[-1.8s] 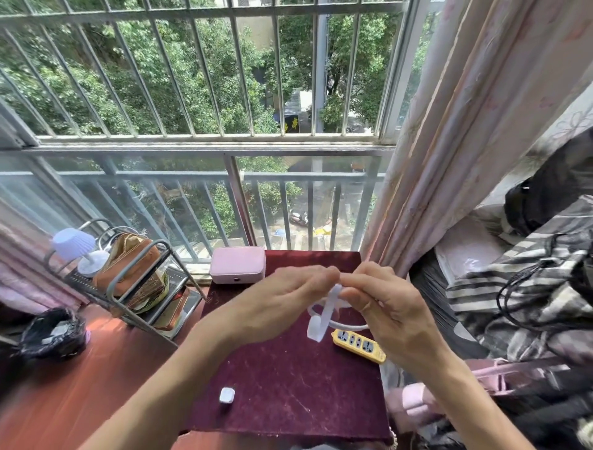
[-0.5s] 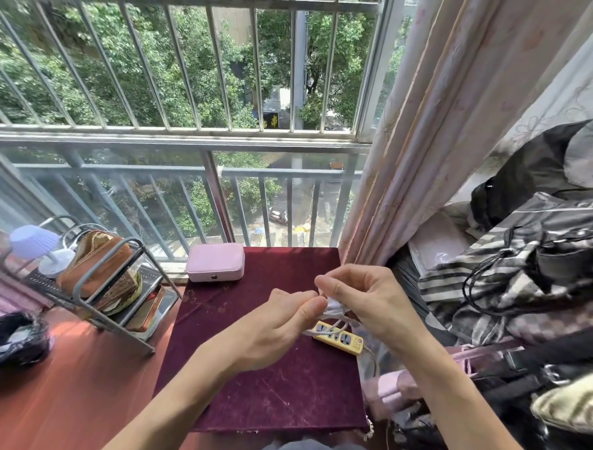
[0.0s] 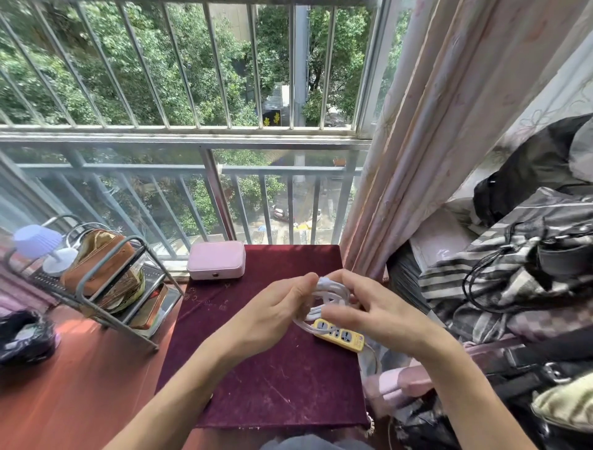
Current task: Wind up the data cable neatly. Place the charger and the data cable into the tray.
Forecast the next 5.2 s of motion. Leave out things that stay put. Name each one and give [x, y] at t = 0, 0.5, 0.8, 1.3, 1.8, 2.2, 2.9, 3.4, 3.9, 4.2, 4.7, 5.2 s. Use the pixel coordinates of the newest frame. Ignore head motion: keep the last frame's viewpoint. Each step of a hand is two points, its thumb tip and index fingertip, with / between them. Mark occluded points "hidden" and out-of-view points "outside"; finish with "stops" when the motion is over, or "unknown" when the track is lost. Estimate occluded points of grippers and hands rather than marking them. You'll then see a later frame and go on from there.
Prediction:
coiled white data cable: [323, 304] [326, 312] [329, 313] [335, 321] [337, 306] [331, 304] [306, 329] [292, 347] [290, 375] [294, 381] [313, 375] [273, 408]
small white charger: [205, 390] [205, 390] [205, 390] [205, 390] [205, 390] [205, 390] [205, 390] [205, 390] [205, 390] [207, 389] [225, 399] outside
left hand: [316, 274]/[326, 312] [315, 272]/[305, 310] [319, 275]/[314, 314] [327, 287]/[321, 323] [343, 325]/[339, 333] [344, 322]/[336, 336] [323, 356]/[315, 359] [266, 370]/[265, 364] [211, 393]/[191, 390] [213, 390]/[203, 394] [231, 399]/[224, 399] outside
right hand: [318, 307]/[310, 295] [320, 300]/[314, 292] [322, 300]/[317, 278] [337, 317]/[336, 306] [344, 301]/[338, 302] [341, 309]/[339, 311] [338, 325]/[324, 349] [302, 353]/[297, 365] [293, 376]/[294, 386] [292, 389]/[295, 387] [320, 371]/[311, 368] [277, 395]/[268, 397]

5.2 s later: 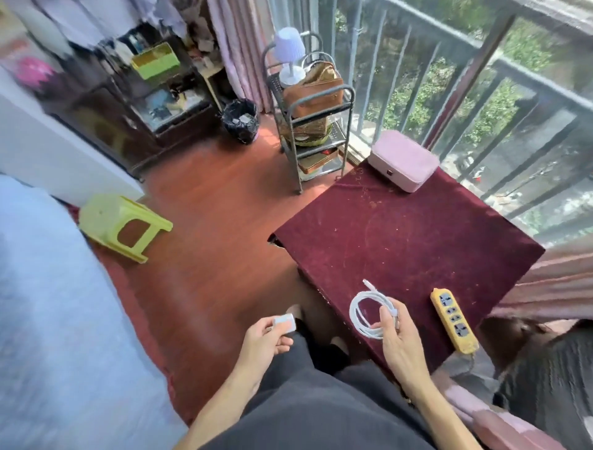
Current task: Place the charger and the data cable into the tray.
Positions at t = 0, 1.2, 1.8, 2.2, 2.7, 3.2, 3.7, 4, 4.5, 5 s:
coiled white data cable: [373, 314] [203, 152] [140, 85] [133, 43] [130, 4] outside [128, 16] [144, 35] [154, 55] [157, 58]
small white charger: [284, 324] [142, 185] [97, 133] [82, 75] [91, 34] [86, 36] [100, 29] [115, 40] [125, 52] [128, 54]
left hand: [287, 326]/[287, 325] [142, 184]/[144, 187] [97, 133]/[100, 137] [82, 74]/[84, 78] [91, 32]/[92, 36] [86, 33]/[87, 38] [100, 27]/[100, 31] [115, 36]/[117, 42] [126, 50]/[127, 54] [129, 51]/[130, 56]
right hand: [384, 310]/[376, 302] [209, 151]/[205, 152] [146, 82]/[142, 84] [139, 41]/[137, 42] [135, 3]/[133, 4] outside [132, 15]/[135, 19] [146, 32]/[151, 36] [157, 50]/[162, 53] [164, 52]/[166, 56]

